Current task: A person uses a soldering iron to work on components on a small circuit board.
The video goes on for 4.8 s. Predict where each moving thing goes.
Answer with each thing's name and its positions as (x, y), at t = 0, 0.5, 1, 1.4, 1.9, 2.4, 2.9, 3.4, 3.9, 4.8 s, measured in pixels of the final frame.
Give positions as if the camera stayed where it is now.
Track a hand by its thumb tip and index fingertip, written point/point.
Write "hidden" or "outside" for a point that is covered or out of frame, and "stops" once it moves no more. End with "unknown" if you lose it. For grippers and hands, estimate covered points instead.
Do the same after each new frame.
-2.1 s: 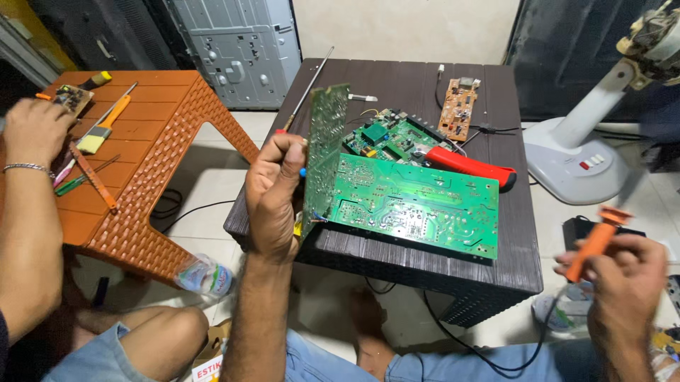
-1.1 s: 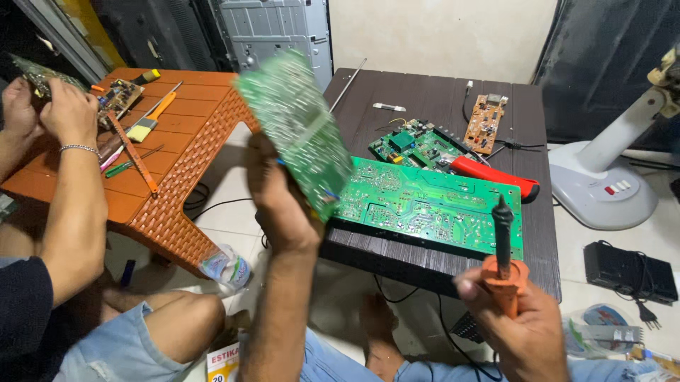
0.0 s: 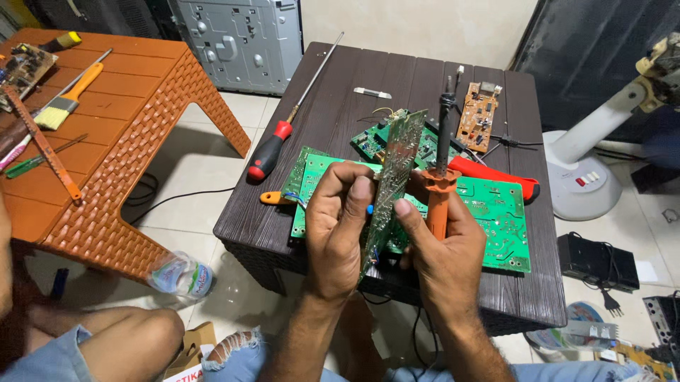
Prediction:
green and tan circuit board: (392, 186) (440, 191) (494, 234) (506, 248) (501, 241) (504, 231) (500, 223) (495, 217) (477, 201) (377, 195)
orange-handled soldering iron: (440, 180) (503, 247) (617, 298) (666, 289) (621, 253) (617, 228) (607, 215) (587, 194) (552, 169) (425, 297)
left hand: (362, 183)/(371, 184) (410, 210)/(422, 214) (458, 262)/(464, 262) (466, 274)/(469, 276) (456, 266)/(467, 267) (462, 255)/(464, 256) (455, 246)/(459, 250) (452, 236)/(454, 240) (442, 224)/(438, 229) (343, 227)/(340, 209)
right hand: (400, 201)/(411, 179) (508, 273)/(484, 233) (615, 327)/(576, 284) (579, 310)/(595, 267) (531, 270)/(553, 234) (543, 234)/(556, 212) (538, 229)/(551, 200) (524, 214)/(539, 182) (495, 197)/(515, 161) (433, 333)/(431, 300)

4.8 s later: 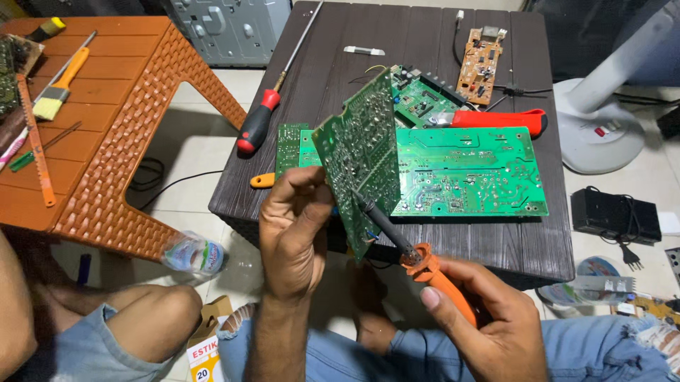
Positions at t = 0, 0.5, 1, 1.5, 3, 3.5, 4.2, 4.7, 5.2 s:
green and tan circuit board: (360, 159) (383, 164) (413, 168) (407, 182) (442, 164) (468, 152) (483, 161) (384, 156) (374, 151)
orange-handled soldering iron: (419, 261) (432, 271) (450, 283) (443, 281) (472, 276) (473, 287) (495, 292) (431, 280) (424, 273)
left hand: (326, 195)/(323, 177) (346, 211)/(351, 195) (377, 202)/(381, 195) (371, 216)/(377, 209) (417, 184)/(422, 179) (427, 198)/(433, 185) (441, 211)/(449, 197) (361, 206)/(360, 181) (358, 203)/(353, 188)
right hand: (427, 296)/(425, 264) (440, 303)/(433, 271) (457, 316)/(447, 286) (448, 312)/(441, 282) (474, 309)/(462, 280) (472, 318)/(462, 292) (494, 321)/(477, 292) (433, 311)/(428, 284) (426, 304)/(426, 272)

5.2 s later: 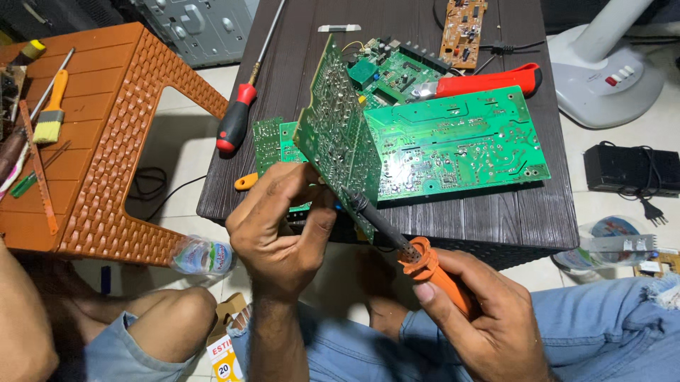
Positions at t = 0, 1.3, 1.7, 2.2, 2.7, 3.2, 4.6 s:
green and tan circuit board: (339, 136) (364, 139) (364, 138) (362, 136) (368, 137) (371, 140) (375, 143)
orange-handled soldering iron: (416, 258) (434, 266) (431, 266) (426, 268) (423, 270) (422, 270) (448, 274)
left hand: (327, 194)/(323, 179) (356, 203)/(352, 184) (356, 203)/(350, 188) (357, 205)/(350, 190) (363, 203)/(348, 201) (366, 210)/(357, 200) (373, 211)/(374, 184)
right hand: (420, 290)/(418, 256) (439, 298)/(436, 260) (436, 300)/(433, 258) (432, 302)/(425, 263) (428, 302)/(423, 266) (429, 302)/(417, 270) (460, 313)/(444, 273)

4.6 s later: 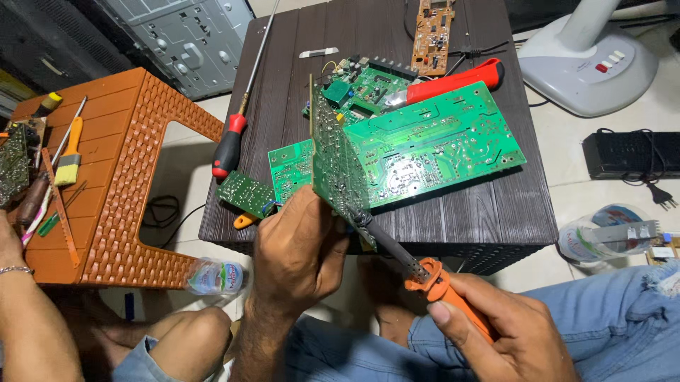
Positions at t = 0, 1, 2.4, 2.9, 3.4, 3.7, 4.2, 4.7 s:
green and tan circuit board: (337, 161) (337, 147) (337, 146) (341, 145) (351, 140) stops
orange-handled soldering iron: (425, 277) (391, 181) (420, 259) (423, 257) (427, 261) (426, 263) (425, 265) (424, 270)
left hand: (341, 224)/(341, 199) (341, 213)/(340, 179) (326, 188)/(337, 195) (329, 188)/(339, 195) (343, 186)/(352, 193) (342, 188)/(356, 187) stops
right hand: (437, 314)/(423, 276) (353, 231)/(366, 186) (433, 286)/(418, 264) (433, 285)/(421, 255) (436, 286)/(418, 262) (438, 289)/(415, 271) (436, 290)/(413, 263) (440, 292)/(407, 277)

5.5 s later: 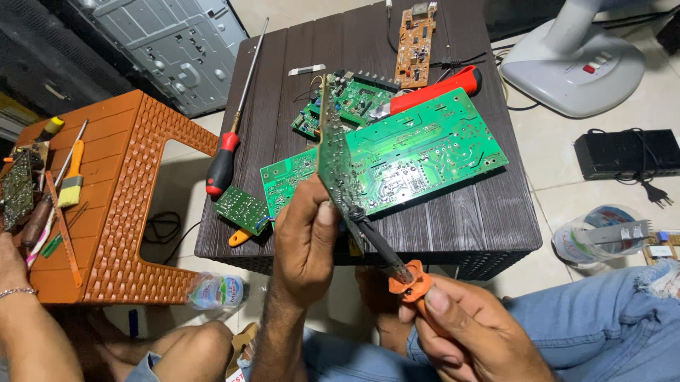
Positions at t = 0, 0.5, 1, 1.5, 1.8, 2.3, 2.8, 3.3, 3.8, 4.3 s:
orange-handled soldering iron: (409, 280) (415, 285) (416, 289) (419, 288) (415, 289) (420, 295) (422, 294) (425, 293) (422, 288) (421, 283)
left hand: (328, 207)/(341, 207) (329, 208)/(339, 212) (332, 210)/(344, 210) (330, 210)/(343, 212) (330, 208)/(343, 210) (333, 210)/(344, 213) (336, 211)/(343, 216) (336, 213)/(340, 222) (334, 210)/(336, 222) (322, 207)/(332, 214)
right hand: (432, 294)/(400, 317) (437, 307)/(406, 310) (438, 310)/(399, 306) (439, 312)/(399, 302) (437, 313)/(396, 305) (442, 320)/(402, 311) (444, 316)/(402, 312) (447, 317)/(409, 317) (443, 310)/(405, 307) (444, 303)/(405, 302)

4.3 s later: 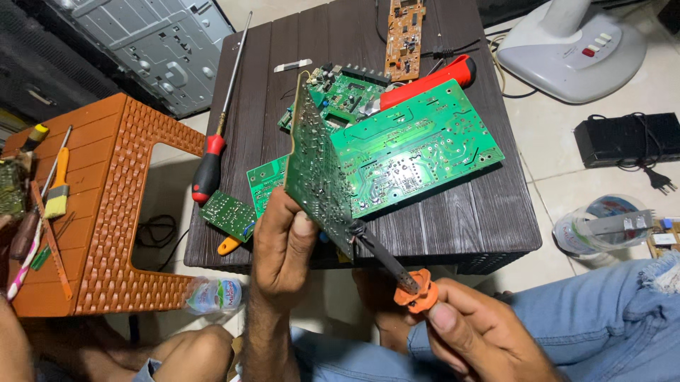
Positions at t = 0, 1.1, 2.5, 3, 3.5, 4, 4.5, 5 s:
green and tan circuit board: (318, 170) (326, 168) (300, 165) (311, 164) (301, 175) (296, 179) (302, 177) (304, 176)
orange-handled soldering iron: (414, 290) (411, 293) (423, 290) (415, 279) (405, 284) (390, 286) stops
left hand: (304, 216)/(316, 221) (314, 218)/(321, 227) (287, 206)/(290, 177) (299, 203)/(303, 203) (283, 228)/(295, 220) (279, 233)/(289, 228) (281, 235)/(299, 224) (290, 225)/(310, 211)
right hand: (438, 311)/(398, 309) (433, 317)/(394, 318) (444, 314)/(417, 316) (433, 306)/(405, 290) (423, 310)/(391, 294) (406, 314)/(381, 295) (406, 313)/(382, 290) (408, 315)/(384, 289)

